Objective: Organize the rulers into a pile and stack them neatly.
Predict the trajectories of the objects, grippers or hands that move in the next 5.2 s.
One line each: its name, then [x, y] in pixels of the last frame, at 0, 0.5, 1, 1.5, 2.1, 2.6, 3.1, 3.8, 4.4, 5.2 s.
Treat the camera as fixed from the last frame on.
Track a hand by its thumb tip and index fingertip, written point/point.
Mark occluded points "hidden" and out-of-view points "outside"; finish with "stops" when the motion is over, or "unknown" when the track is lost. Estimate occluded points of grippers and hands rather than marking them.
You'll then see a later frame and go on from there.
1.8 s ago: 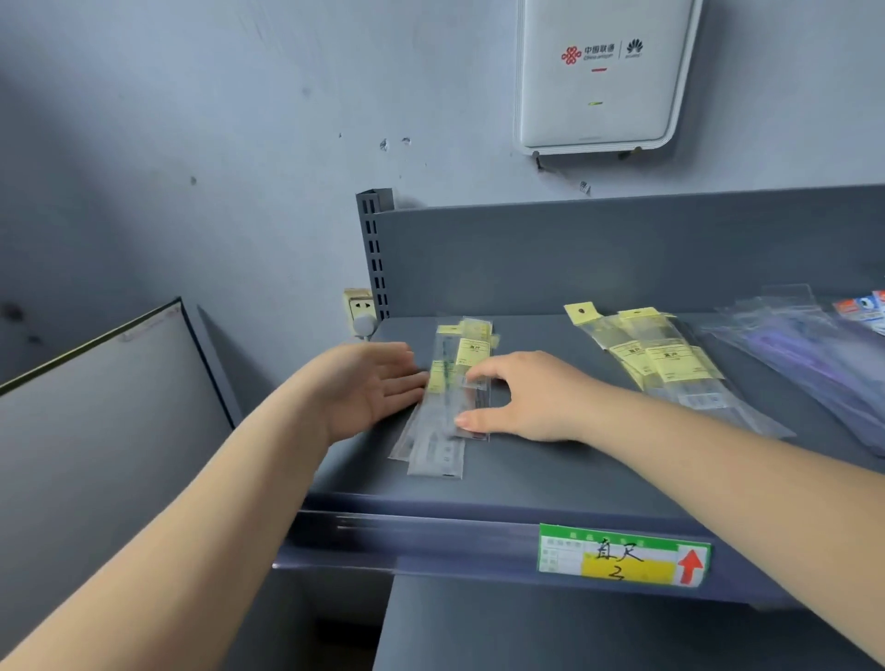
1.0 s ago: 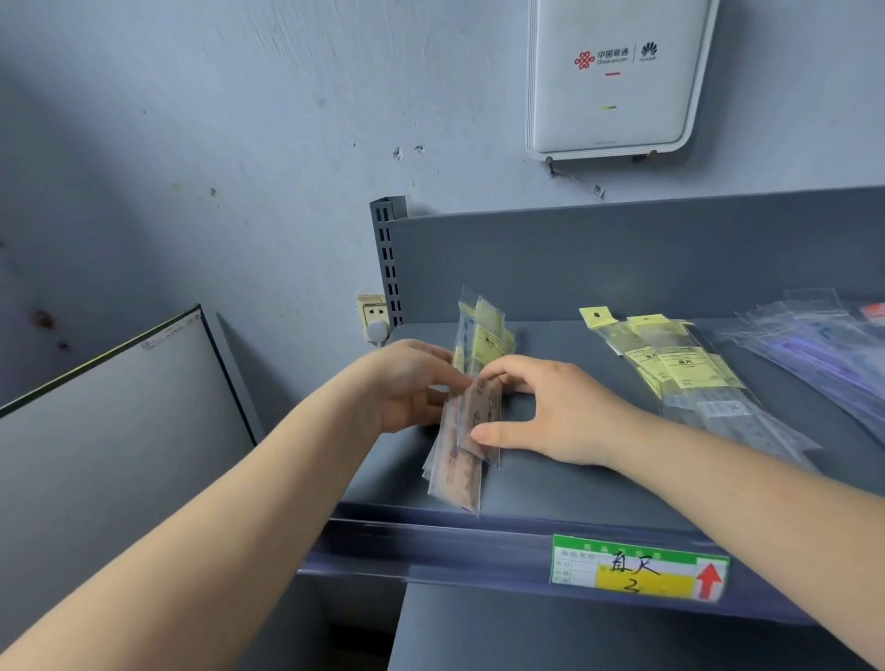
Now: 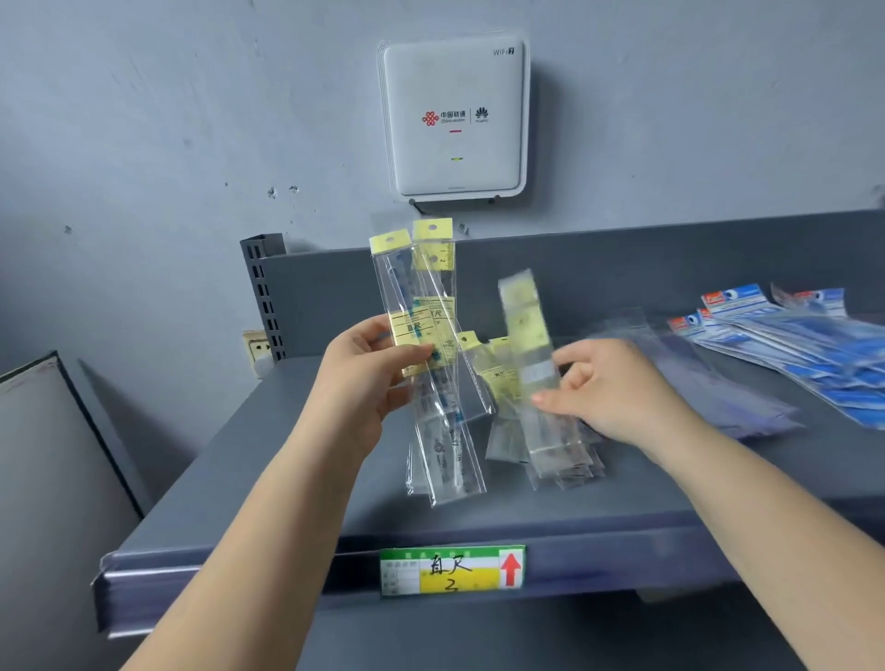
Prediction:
small bunch of yellow-labeled rulers: [431, 360] [501, 363] [553, 356] [551, 361] [492, 358] [453, 343] [476, 340] [489, 340] [539, 384] hidden
left hand: [433, 353]/[429, 322] [505, 354]/[501, 327] [561, 359]/[553, 322] [570, 358]/[546, 317] [496, 344]/[492, 329] [455, 326]/[447, 311] [478, 327]/[475, 307] [503, 323]/[498, 314] [484, 357]/[486, 342] [495, 390]/[512, 383]
right hand: [523, 396]/[536, 363] [500, 374]/[523, 354] [665, 345]/[683, 326] [563, 382]/[580, 369] [593, 325]/[594, 317] [537, 401]/[555, 403] [486, 360]/[505, 341] [496, 370]/[511, 358] [549, 387]/[555, 379] [518, 411]/[535, 378]

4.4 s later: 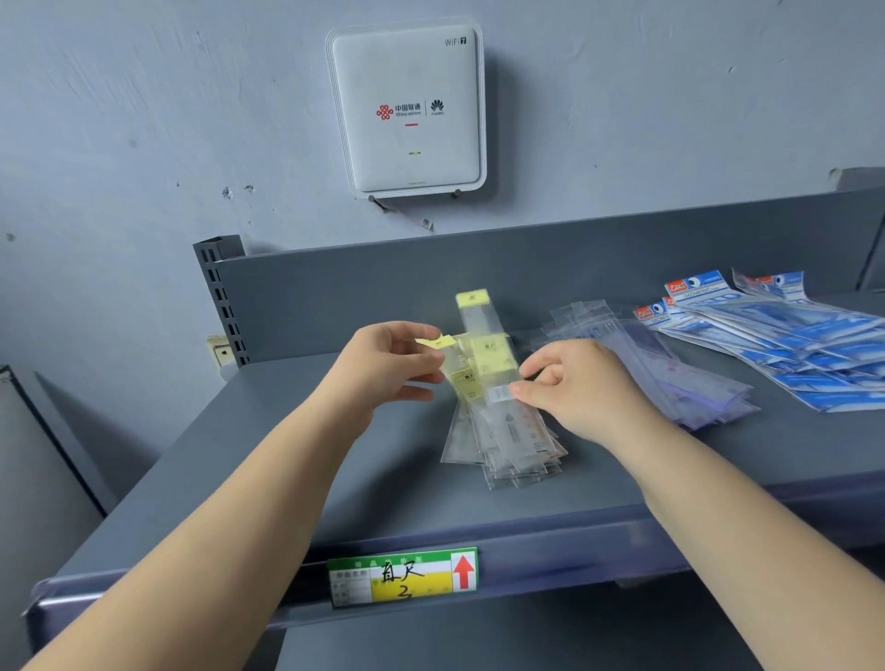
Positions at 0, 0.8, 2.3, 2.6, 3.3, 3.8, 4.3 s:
large bundle of yellow-labeled rulers: [495, 415] [473, 402] [431, 325] [337, 270] [321, 261] [335, 284] [267, 307]
left hand: [443, 356]/[444, 340] [456, 388]/[474, 380] [434, 355]/[428, 295] [394, 335]/[383, 263] [404, 324]/[392, 278] [411, 304]/[398, 259] [301, 308]/[285, 285]
right hand: [508, 383]/[515, 375] [478, 408]/[498, 374] [433, 378]/[508, 276] [391, 358]/[453, 234] [375, 365]/[415, 272] [380, 366]/[403, 278] [407, 371]/[377, 304]

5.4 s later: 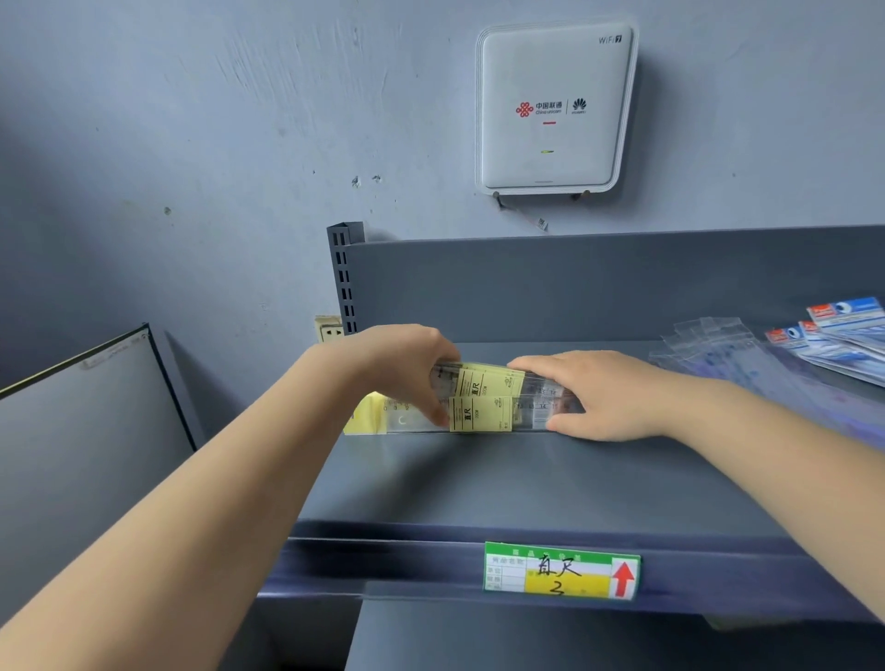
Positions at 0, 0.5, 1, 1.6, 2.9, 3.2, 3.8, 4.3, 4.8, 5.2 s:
left hand: [453, 419]/[443, 383] [456, 420]/[446, 383] [463, 417]/[455, 375] [460, 407]/[447, 351] [415, 424]/[393, 382] [422, 419]/[389, 365] [419, 423]/[412, 387] [420, 422]/[416, 393] [420, 422]/[416, 394] [422, 423]/[414, 400]
right hand: [542, 413]/[500, 360] [590, 409]/[570, 338] [515, 424]/[506, 358] [514, 416]/[502, 366] [442, 379]/[443, 367] [449, 376]/[445, 358] [436, 383]/[443, 366] [408, 382]/[404, 371] [397, 379]/[384, 352] [391, 341]/[391, 339]

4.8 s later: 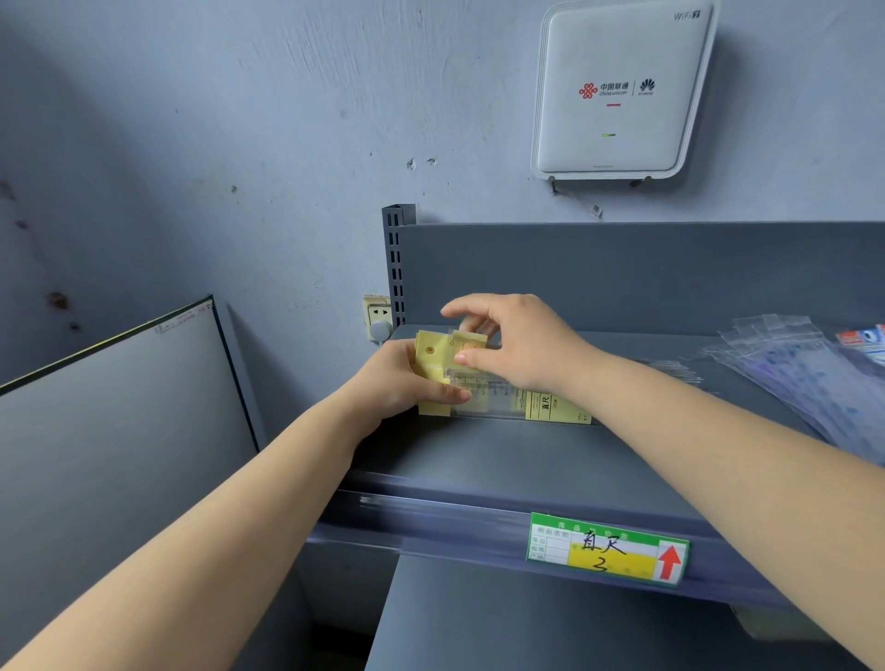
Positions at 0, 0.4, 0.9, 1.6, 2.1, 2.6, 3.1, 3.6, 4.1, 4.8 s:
large bundle of yellow-labeled rulers: [532, 393] [537, 391] [556, 387] [566, 385] [556, 393] [545, 388] [558, 396] [552, 397] stops
left hand: [467, 398]/[465, 371] [470, 399]/[463, 377] [473, 393]/[461, 376] [449, 391]/[462, 375] [454, 384]/[461, 376] [480, 404]/[489, 370] [478, 404]/[481, 376] [480, 413]/[482, 377] [489, 419]/[484, 375] [537, 405]/[515, 376]
right hand: [449, 355]/[437, 328] [446, 318]/[446, 315] [538, 198]/[551, 201] [459, 397]/[448, 378] [543, 408]/[539, 315] [517, 392]/[527, 345] [564, 286]/[556, 296] [552, 387]/[536, 368] [549, 412]/[529, 347] [636, 400]/[619, 347]

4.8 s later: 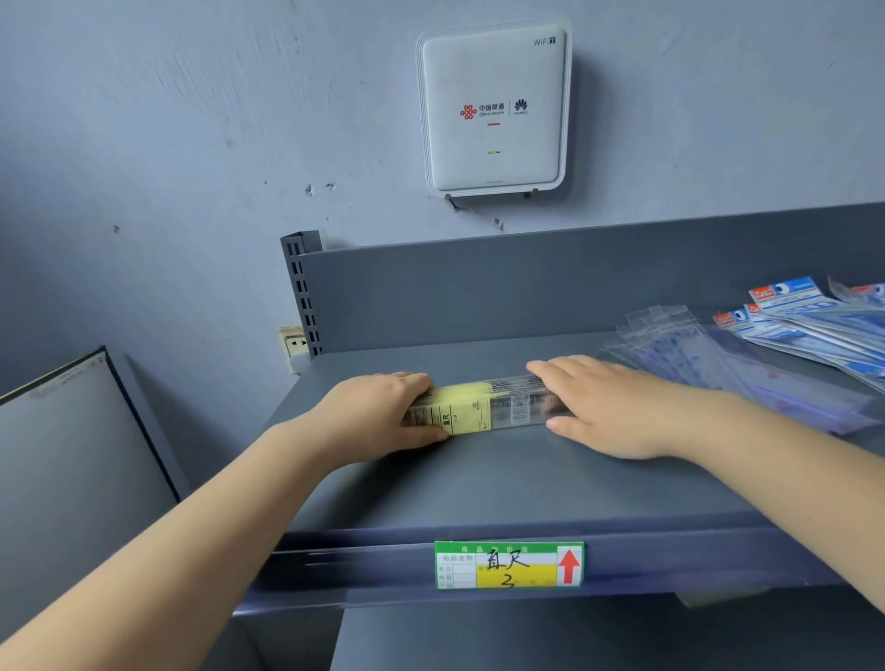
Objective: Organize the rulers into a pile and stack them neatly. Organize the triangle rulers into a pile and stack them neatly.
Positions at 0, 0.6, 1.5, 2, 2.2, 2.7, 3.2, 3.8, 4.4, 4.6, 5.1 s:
large bundle of yellow-labeled rulers: [459, 408] [464, 282] [436, 288] [410, 392] stops
bundle of clear and purple rulers in sleeves: [726, 371] [726, 371] [726, 371] [726, 371] [726, 371] [726, 371] [745, 376] [726, 373] [719, 375] [722, 371] [736, 376]
left hand: [448, 423]/[426, 396] [406, 222]/[322, 157] [440, 329]/[459, 310] [400, 366]/[385, 404] [393, 361]/[386, 397] [573, 377]/[551, 344] [701, 382]/[686, 387] [710, 367]/[680, 363] [726, 360]/[704, 363] [739, 355]/[679, 342] [743, 335]/[696, 329]
right hand: [537, 406]/[520, 355] [477, 329]/[477, 303] [442, 352]/[439, 324] [411, 377]/[430, 405] [413, 374]/[433, 420] [607, 363]/[606, 335] [763, 363]/[788, 384] [718, 370]/[716, 385] [729, 375]/[730, 364] [735, 372]/[728, 362] [744, 367]/[731, 354]

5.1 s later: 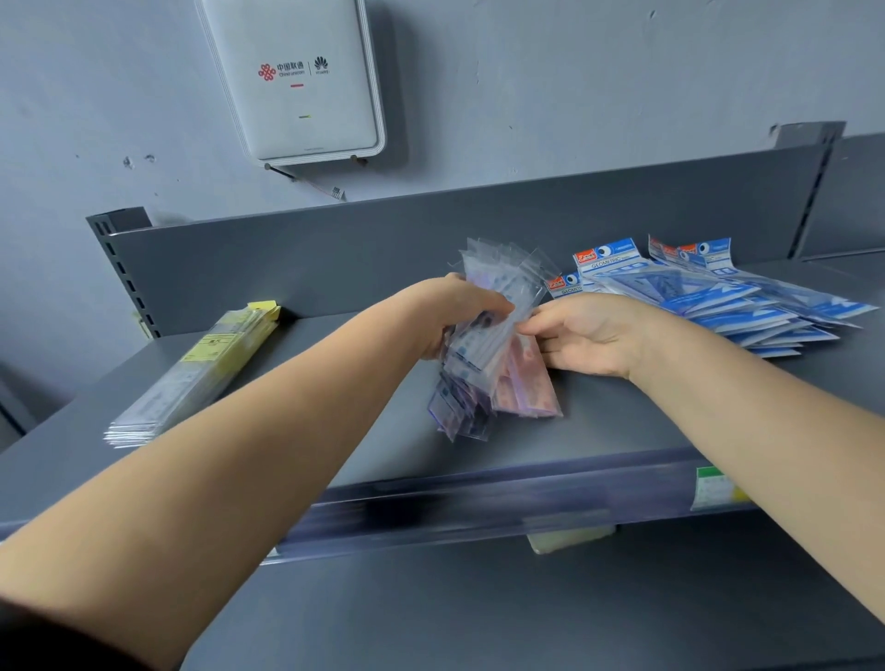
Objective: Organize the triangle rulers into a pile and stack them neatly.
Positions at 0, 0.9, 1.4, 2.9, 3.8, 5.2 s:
bundle of clear and purple rulers in sleeves: [495, 343] [504, 348] [466, 231] [449, 279] [431, 345] [444, 356]
left hand: [509, 302]/[482, 297] [519, 312]/[505, 330] [464, 197]/[414, 147] [453, 245]/[431, 203] [345, 313]/[310, 232] [313, 408]/[324, 359]
right hand: [510, 334]/[492, 322] [523, 333]/[506, 326] [472, 224]/[484, 174] [412, 319]/[466, 199] [434, 358]/[389, 300] [439, 384]/[406, 326]

